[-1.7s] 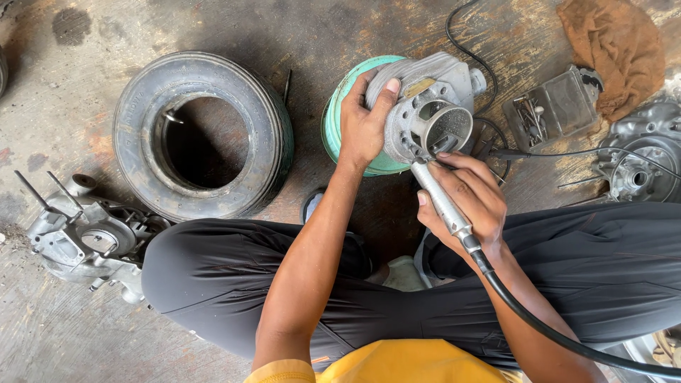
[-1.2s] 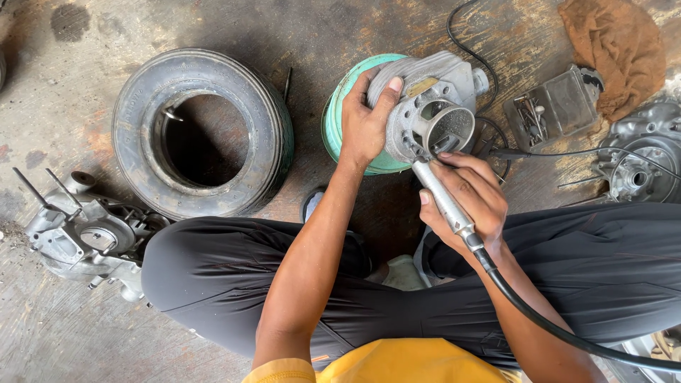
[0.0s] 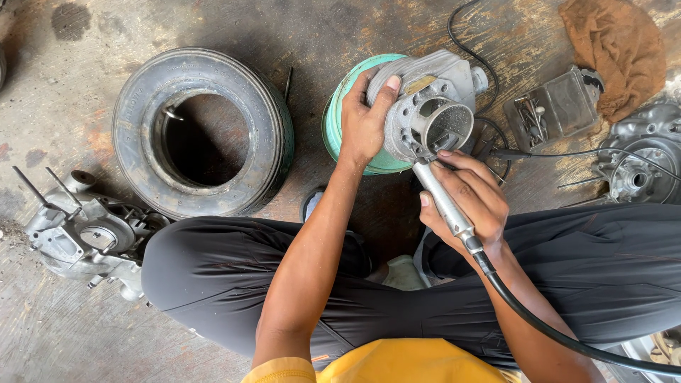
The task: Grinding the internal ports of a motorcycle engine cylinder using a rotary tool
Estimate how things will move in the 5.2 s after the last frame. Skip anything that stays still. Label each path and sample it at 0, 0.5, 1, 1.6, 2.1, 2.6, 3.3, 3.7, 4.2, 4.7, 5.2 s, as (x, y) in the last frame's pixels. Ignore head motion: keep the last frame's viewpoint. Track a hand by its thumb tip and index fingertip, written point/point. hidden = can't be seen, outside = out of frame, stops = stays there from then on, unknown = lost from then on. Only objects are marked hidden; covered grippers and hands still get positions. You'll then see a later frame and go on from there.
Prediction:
silver rotary tool with black flexible shaft: (445, 201) (443, 202) (441, 201) (443, 200) (447, 203) (462, 195) (451, 192) (454, 192) (448, 194) stops
right hand: (422, 194)/(432, 166) (421, 190)/(430, 166) (419, 192)/(430, 166) (420, 191)/(431, 166) (425, 195)/(434, 168) (431, 188)/(444, 157) (426, 188)/(434, 158) stops

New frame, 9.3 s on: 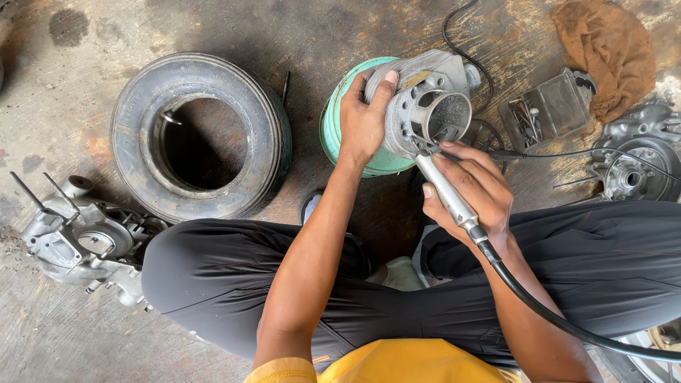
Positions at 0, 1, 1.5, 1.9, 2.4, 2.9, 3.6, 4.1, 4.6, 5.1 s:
silver rotary tool with black flexible shaft: (448, 193) (448, 191) (474, 204) (457, 199) (464, 190) (458, 187) stops
left hand: (391, 79)/(386, 77) (391, 78)/(384, 74) (388, 81)/(382, 75) (392, 79)/(384, 73) (381, 81)/(372, 78) stops
right hand: (425, 185)/(434, 159) (425, 185)/(434, 158) (445, 191)/(457, 166) (431, 192)/(443, 160) (441, 183)/(450, 154) (435, 177)/(441, 154) stops

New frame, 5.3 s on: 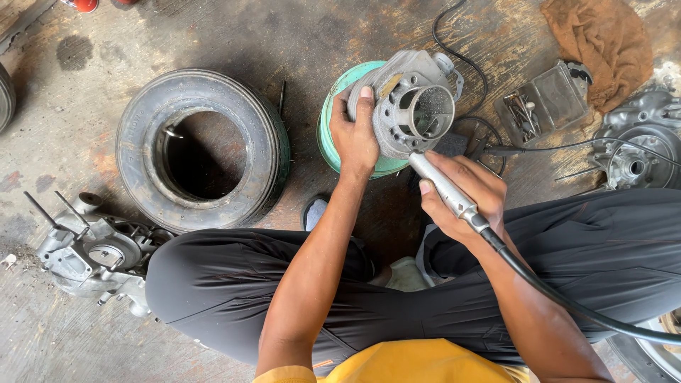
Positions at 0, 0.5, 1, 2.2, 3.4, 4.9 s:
silver rotary tool with black flexible shaft: (444, 186) (444, 186) (443, 186) (510, 203) (506, 196) (510, 175)
left hand: (370, 89)/(362, 86) (369, 90)/(360, 87) (368, 90)/(359, 86) (365, 94)/(362, 84) (368, 101)/(365, 93) (370, 121)/(356, 94)
right hand: (421, 175)/(424, 154) (419, 175)/(424, 150) (419, 175)/(422, 151) (492, 197)/(490, 166) (488, 189)/(485, 157) (495, 168)/(481, 146)

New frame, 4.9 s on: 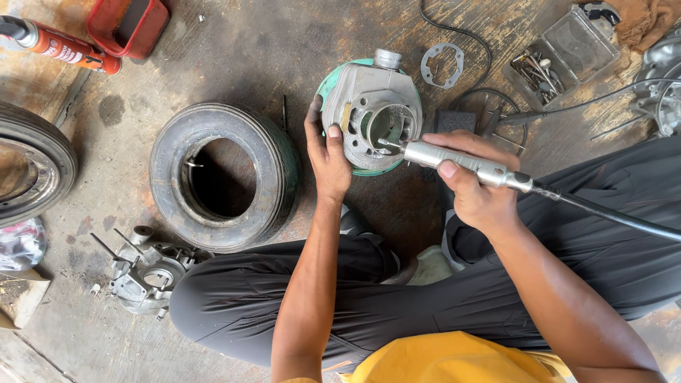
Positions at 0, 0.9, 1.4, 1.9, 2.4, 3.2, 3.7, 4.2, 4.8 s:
grey metal engine cylinder: (373, 115) (371, 117) (364, 115) (352, 106) (348, 102) (346, 108) stops
silver rotary tool with black flexible shaft: (461, 165) (475, 164) (456, 188) (451, 184) (428, 183) (411, 175) (403, 178) stops
left hand: (336, 128)/(322, 103) (332, 117)/(326, 115) (325, 117)/(323, 117) (316, 123)/(308, 122) (315, 121)/(308, 114) (316, 127)/(310, 123) stops
right hand: (442, 160)/(428, 139) (458, 158)/(444, 132) (440, 183)/(427, 160) (432, 178)/(423, 158) (412, 175)/(402, 155) (394, 168)/(391, 150) (386, 171)/(382, 149) (385, 175)/(381, 153) (383, 175)/(380, 154)

